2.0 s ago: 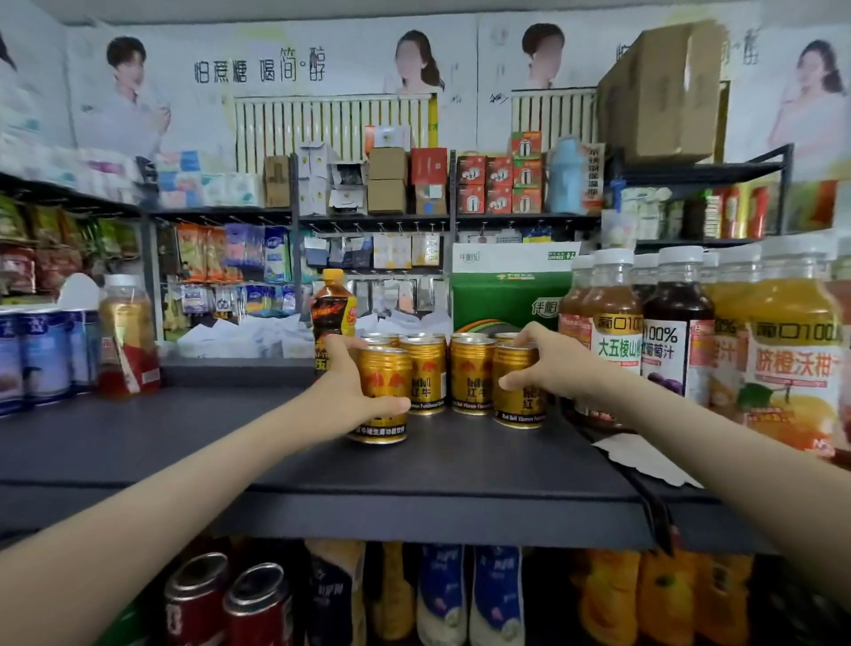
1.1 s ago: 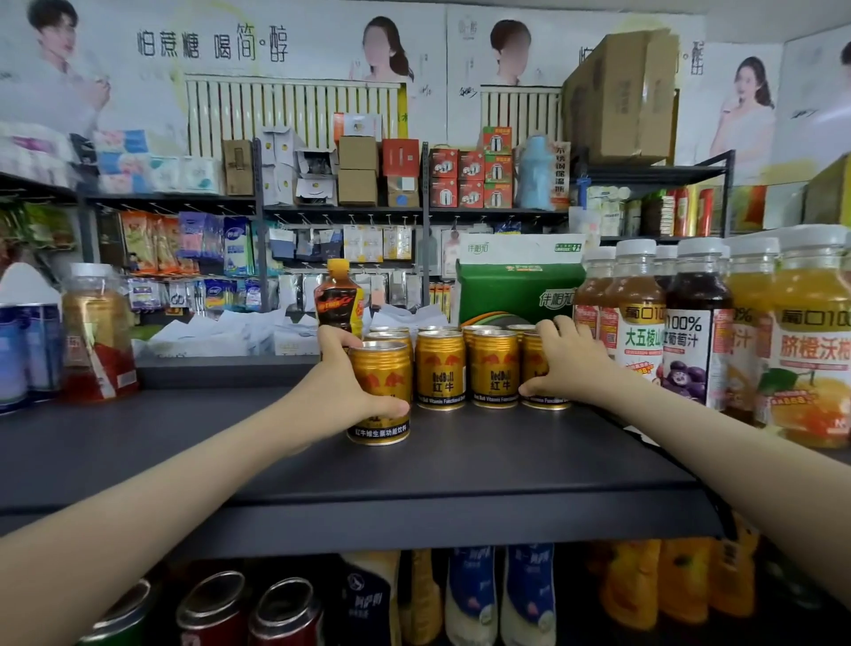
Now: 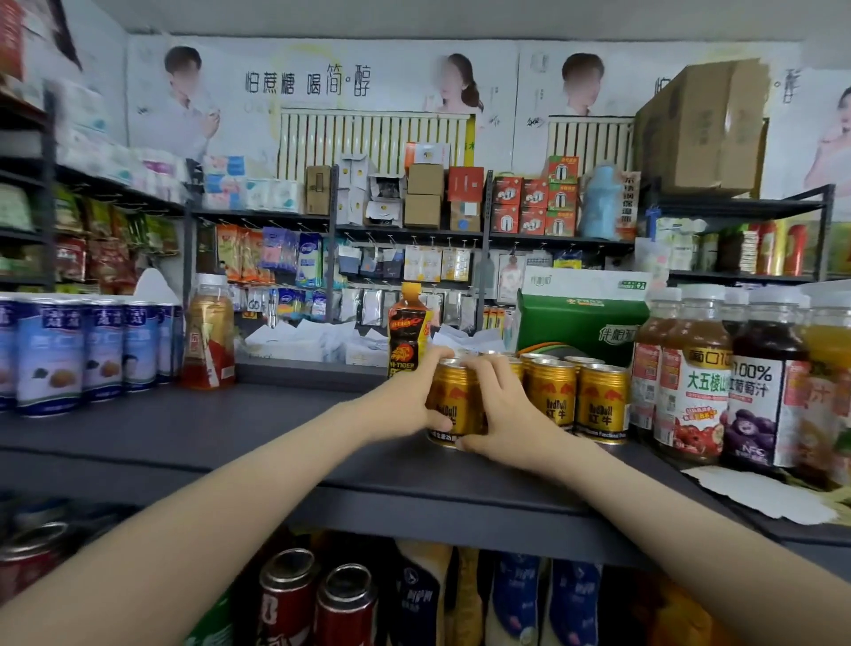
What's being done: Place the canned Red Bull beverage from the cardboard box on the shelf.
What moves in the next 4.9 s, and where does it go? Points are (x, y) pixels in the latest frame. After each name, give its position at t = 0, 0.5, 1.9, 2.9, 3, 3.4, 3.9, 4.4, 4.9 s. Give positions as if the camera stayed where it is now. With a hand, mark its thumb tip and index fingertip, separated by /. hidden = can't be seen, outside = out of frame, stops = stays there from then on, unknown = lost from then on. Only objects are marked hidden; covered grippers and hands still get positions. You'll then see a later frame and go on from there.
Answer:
left hand: (452, 424)/(457, 351) (463, 409)/(455, 348) unknown

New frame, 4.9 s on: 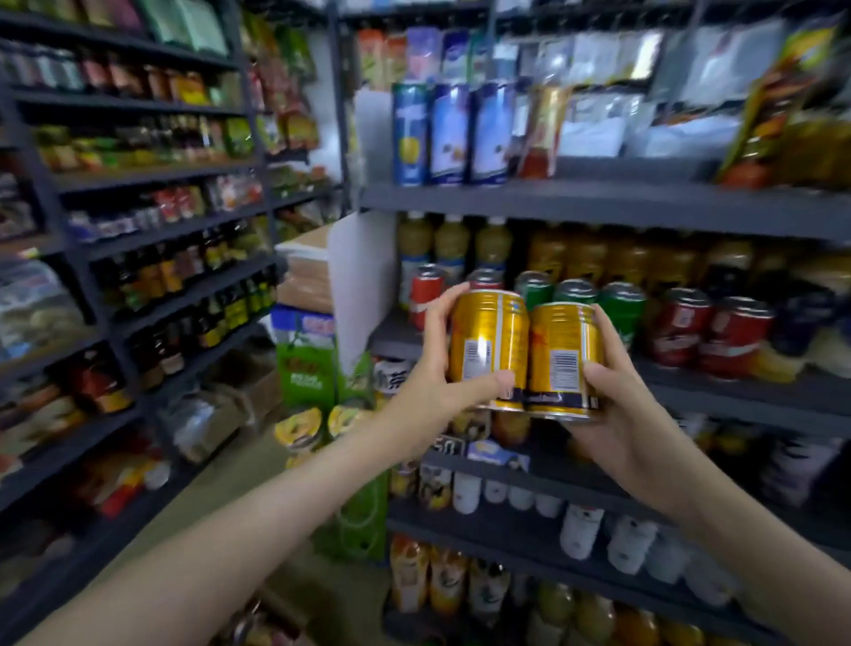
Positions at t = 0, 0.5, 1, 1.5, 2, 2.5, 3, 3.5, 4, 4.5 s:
gold Red Bull can: (488, 349) outside outside outside outside outside outside outside outside outside
gold Red Bull can: (564, 360) outside outside outside outside outside outside outside outside outside
left hand: (510, 379)/(476, 291) outside outside outside outside outside outside outside outside outside
right hand: (562, 365)/(586, 300) outside outside outside outside outside outside outside outside outside

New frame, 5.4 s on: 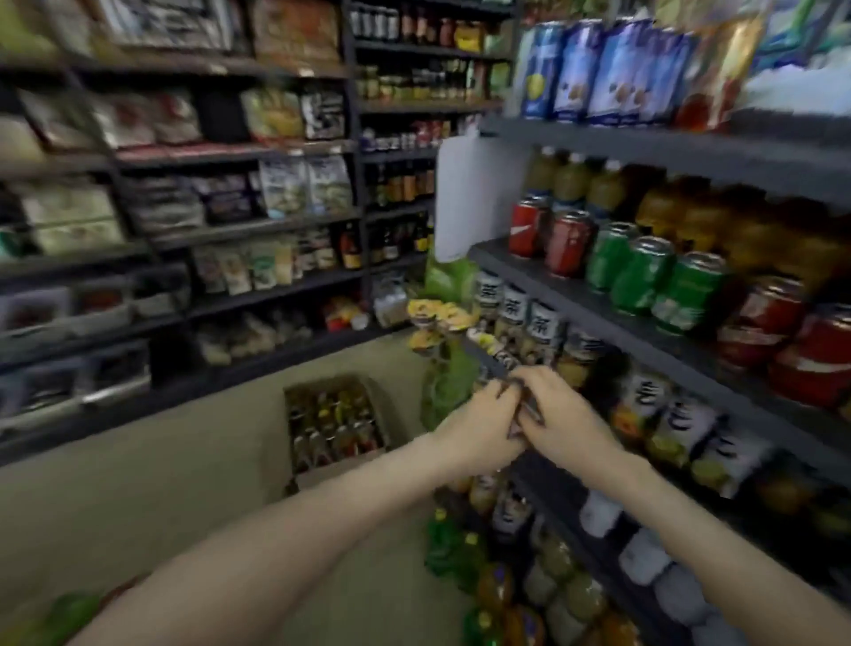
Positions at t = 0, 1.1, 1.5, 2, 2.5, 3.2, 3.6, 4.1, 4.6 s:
gold Red Bull can: hidden (304, 422) (304, 422) (305, 429) (308, 376) (351, 193) (495, 215) outside outside
gold Red Bull can: hidden (323, 423) (323, 423) (323, 424) (326, 377) (369, 192) (537, 233) outside outside
left hand: (521, 427)/(523, 387) (279, 389)/(276, 386) (295, 409)/(290, 401) (315, 430)/(311, 421) (314, 374)/(314, 365) (356, 201)/(360, 178) (507, 233)/(520, 187) outside outside
right hand: (519, 403)/(507, 371) (350, 383)/(352, 370) (338, 402)/(339, 389) (316, 426)/(319, 413) (322, 375)/(328, 362) (356, 180)/(388, 168) (508, 216)/(567, 187) outside outside

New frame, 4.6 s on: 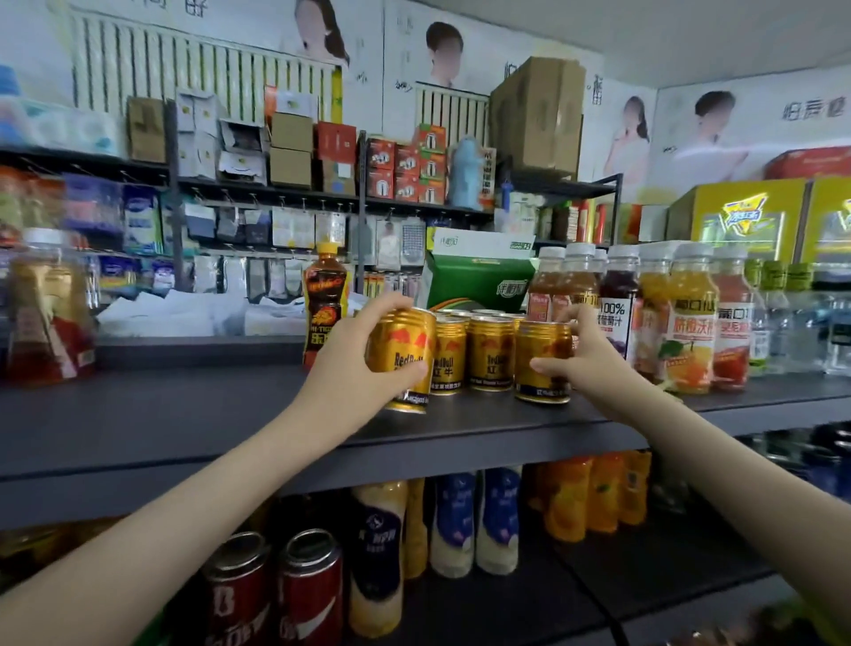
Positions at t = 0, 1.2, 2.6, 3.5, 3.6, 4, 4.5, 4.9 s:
gold Red Bull can: (400, 360) (414, 370) (359, 371) (419, 368) (421, 367) (418, 364) hidden hidden
left hand: (431, 366)/(425, 301) (431, 374)/(395, 319) (379, 378)/(348, 321) (441, 386)/(401, 321) (442, 387)/(404, 321) (359, 383)/(318, 337) unknown
right hand: (533, 363)/(553, 325) (521, 363)/(526, 315) (401, 371)/(383, 302) (448, 373)/(433, 305) (456, 377)/(440, 307) (399, 386)/(392, 319) unknown

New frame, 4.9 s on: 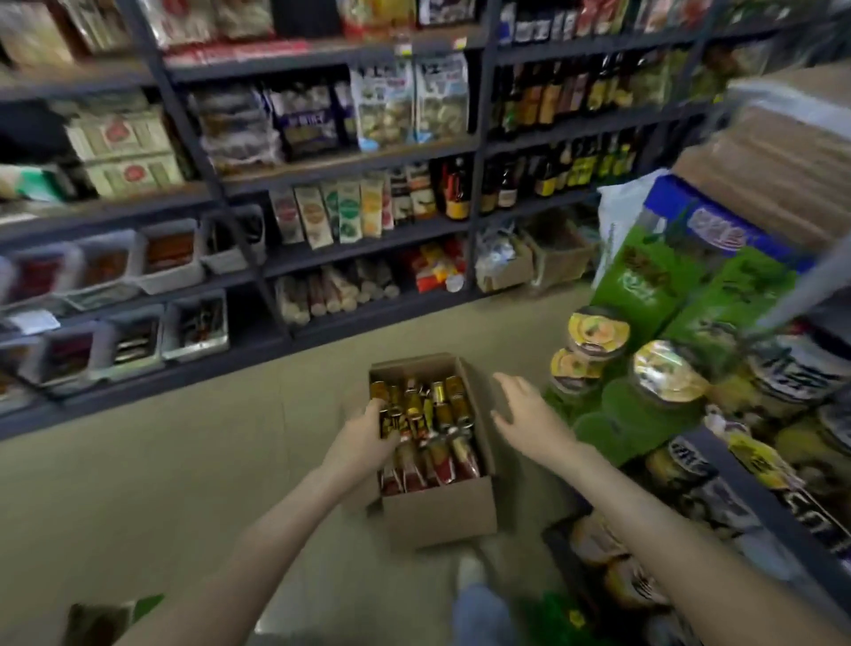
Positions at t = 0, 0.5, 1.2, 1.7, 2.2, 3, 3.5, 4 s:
gold Red Bull can: hidden (414, 402) (414, 402) (419, 415) (423, 442) (421, 381) (493, 298) outside
gold Red Bull can: hidden (460, 411) (460, 411) (457, 418) (448, 440) (459, 388) (529, 313) outside
left hand: (397, 430)/(386, 405) (394, 415)/(389, 401) (410, 418)/(414, 386) (427, 427)/(416, 400) (429, 462)/(429, 426) (429, 387)/(411, 381) (508, 299)/(491, 297) outside
right hand: (495, 407)/(494, 369) (448, 396)/(450, 377) (459, 431)/(454, 399) (457, 437)/(455, 403) (440, 455)/(448, 421) (450, 393)/(465, 369) (511, 304)/(545, 295) outside

